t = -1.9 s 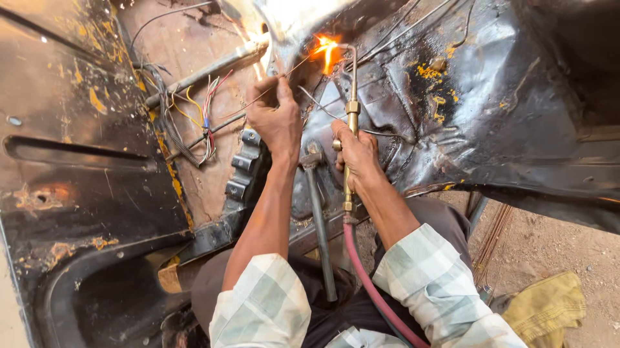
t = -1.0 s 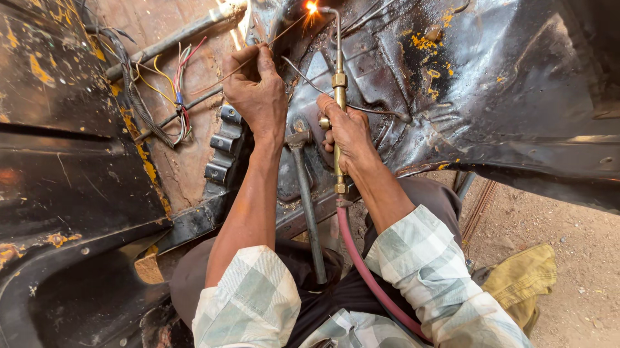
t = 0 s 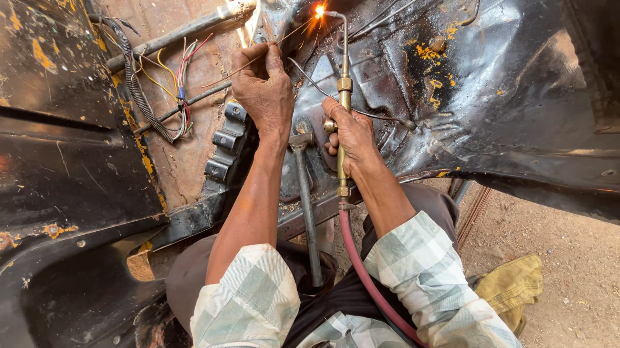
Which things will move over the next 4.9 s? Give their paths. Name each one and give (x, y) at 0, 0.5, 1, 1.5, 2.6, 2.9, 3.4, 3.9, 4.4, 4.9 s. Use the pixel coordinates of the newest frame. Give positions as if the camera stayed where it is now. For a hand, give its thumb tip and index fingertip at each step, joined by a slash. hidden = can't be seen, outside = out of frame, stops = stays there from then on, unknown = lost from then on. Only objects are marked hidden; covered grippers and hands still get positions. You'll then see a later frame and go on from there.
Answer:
thin metal filler rod: (262, 54) (264, 55) (266, 56) (268, 54) (271, 54) (273, 53) stops
left hand: (273, 47)/(269, 49) (276, 49)/(272, 49) (278, 50)/(274, 48) (279, 48)/(276, 49) (282, 48)/(279, 47) stops

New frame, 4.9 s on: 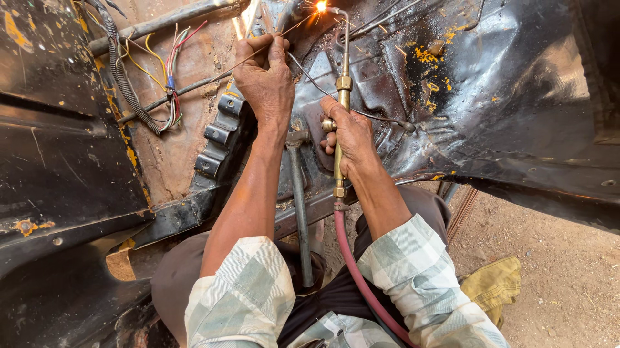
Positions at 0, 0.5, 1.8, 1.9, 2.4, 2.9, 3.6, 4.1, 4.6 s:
left hand: (278, 39)/(274, 39) (278, 37)/(275, 38) (259, 36)/(251, 36) (258, 37)/(250, 35) (262, 35)/(255, 36) (265, 36)/(257, 36) (265, 35)/(259, 35) stops

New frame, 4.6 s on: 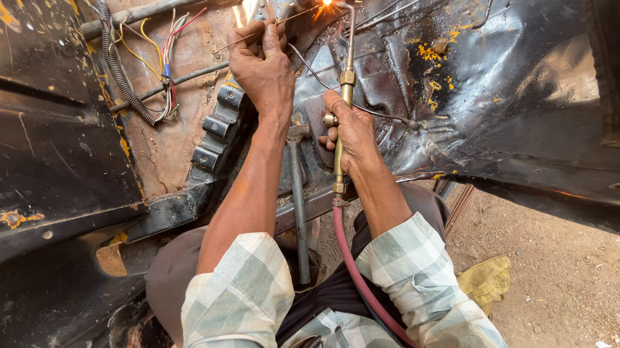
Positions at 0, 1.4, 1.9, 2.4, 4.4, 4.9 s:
brass gas welding torch with red hose: (347, 92) (343, 93) (345, 93) (345, 93) hidden (378, 74)
thin metal filler rod: (268, 28) (284, 46) (288, 41) (289, 41) hidden (312, 25)
left hand: (271, 26)/(265, 26) (289, 41)/(287, 42) (290, 42)/(287, 41) (291, 42)/(289, 41) (269, 22)/(268, 30) (317, 22)/(309, 24)

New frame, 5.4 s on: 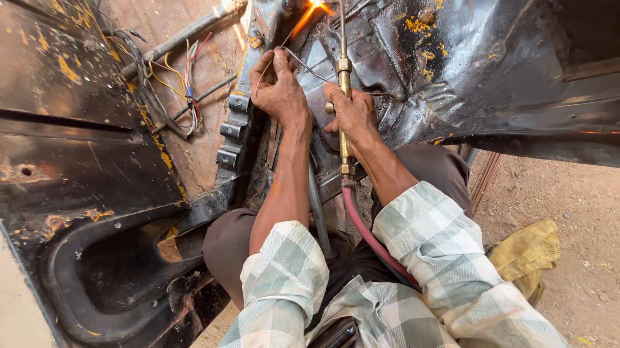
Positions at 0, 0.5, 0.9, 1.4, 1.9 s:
thin metal filler rod: (277, 53) (279, 47) (273, 42) stops
left hand: (276, 51)/(273, 50) (276, 49)/(271, 45) (267, 45)/(263, 43) (267, 40)/(264, 39) (266, 40)/(264, 39)

